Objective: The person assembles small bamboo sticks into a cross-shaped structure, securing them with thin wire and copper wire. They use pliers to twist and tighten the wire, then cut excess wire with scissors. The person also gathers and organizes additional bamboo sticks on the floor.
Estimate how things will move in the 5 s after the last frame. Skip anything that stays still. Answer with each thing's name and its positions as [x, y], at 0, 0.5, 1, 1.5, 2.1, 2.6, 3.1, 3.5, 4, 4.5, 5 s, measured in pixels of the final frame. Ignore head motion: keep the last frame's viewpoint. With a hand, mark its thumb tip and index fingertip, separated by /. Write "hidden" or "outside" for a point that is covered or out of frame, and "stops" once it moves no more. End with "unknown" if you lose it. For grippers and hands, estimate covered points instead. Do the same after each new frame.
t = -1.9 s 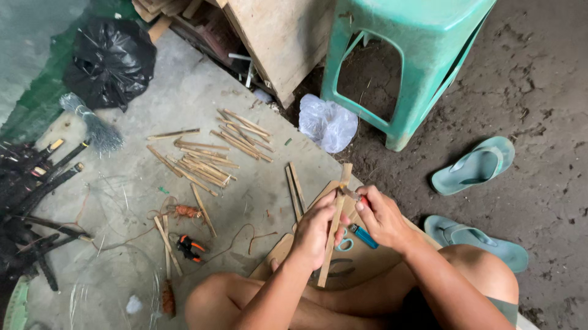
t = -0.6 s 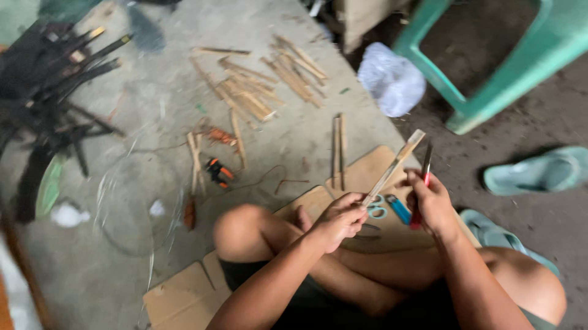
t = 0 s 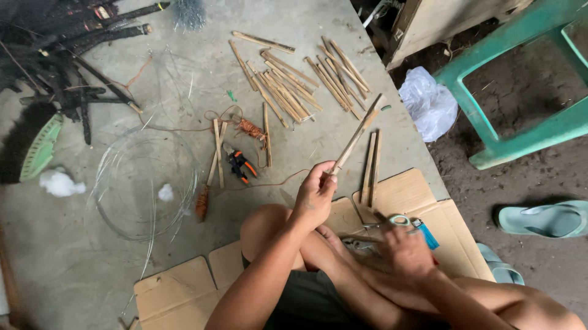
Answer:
flat bamboo stick: [353, 141] [341, 142] [354, 149] [360, 158] [363, 150] [362, 158] [342, 175] stops
red-handled knife: [441, 234] [396, 230] stops
gray metal pliers: [362, 245] [362, 254] [384, 198] [369, 199] [382, 198] [370, 201] [354, 193] [352, 194] [365, 176] [355, 185] [371, 180]
left hand: [336, 176]/[336, 165] [329, 173]/[333, 169] [337, 179]/[343, 171] [342, 185]/[350, 180] [344, 181]/[351, 172] [341, 185]/[344, 182] [334, 189]/[333, 193] stops
right hand: [389, 248]/[388, 230] [366, 261]/[367, 247] [381, 210]/[386, 191] [367, 207]/[375, 185] [376, 214]/[371, 207] [376, 213]/[372, 200] [362, 205]/[362, 194] [359, 207]/[359, 193] [364, 196]/[364, 181] [363, 201]/[363, 186] [371, 198]/[370, 183]

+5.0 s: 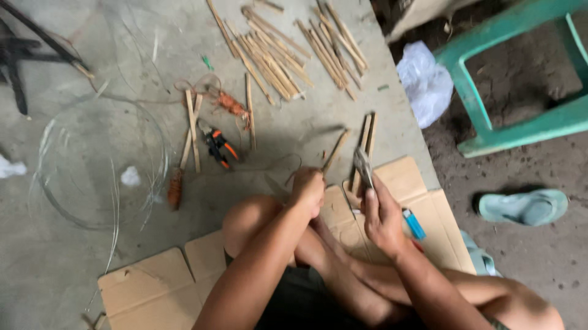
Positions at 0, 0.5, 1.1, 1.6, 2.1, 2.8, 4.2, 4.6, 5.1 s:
gray metal pliers: [365, 171] [338, 179] [362, 171] [340, 180] [352, 165] [348, 171] [360, 166] [365, 158] [344, 178]
right hand: [365, 190]/[364, 174] [347, 192]/[346, 185] [361, 184]/[356, 175] [349, 186]/[349, 182] [358, 182]/[355, 189] [356, 185]/[356, 172] [359, 183]/[360, 168] [362, 177]/[362, 182] [350, 187]/[354, 187]

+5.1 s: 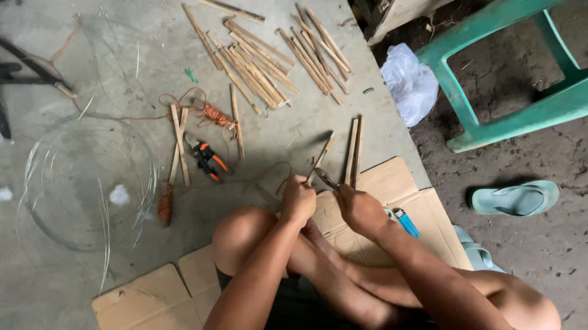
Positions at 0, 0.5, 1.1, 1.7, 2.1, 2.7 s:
flat bamboo stick: [319, 160] [315, 154] [313, 160] [326, 160] [345, 151] [352, 153]
gray metal pliers: [331, 183] [338, 154] [331, 156] [344, 178] [355, 197] [349, 199]
left hand: [307, 183]/[306, 179] [308, 183]/[307, 180] [310, 182]/[306, 177] [312, 179]/[312, 179] [316, 178]/[323, 182] [324, 176]/[326, 180]
right hand: [337, 193]/[341, 193] [339, 183]/[343, 187] [336, 174]/[345, 179] [347, 191]/[346, 191] [356, 224]/[348, 190] [356, 224]/[345, 187]

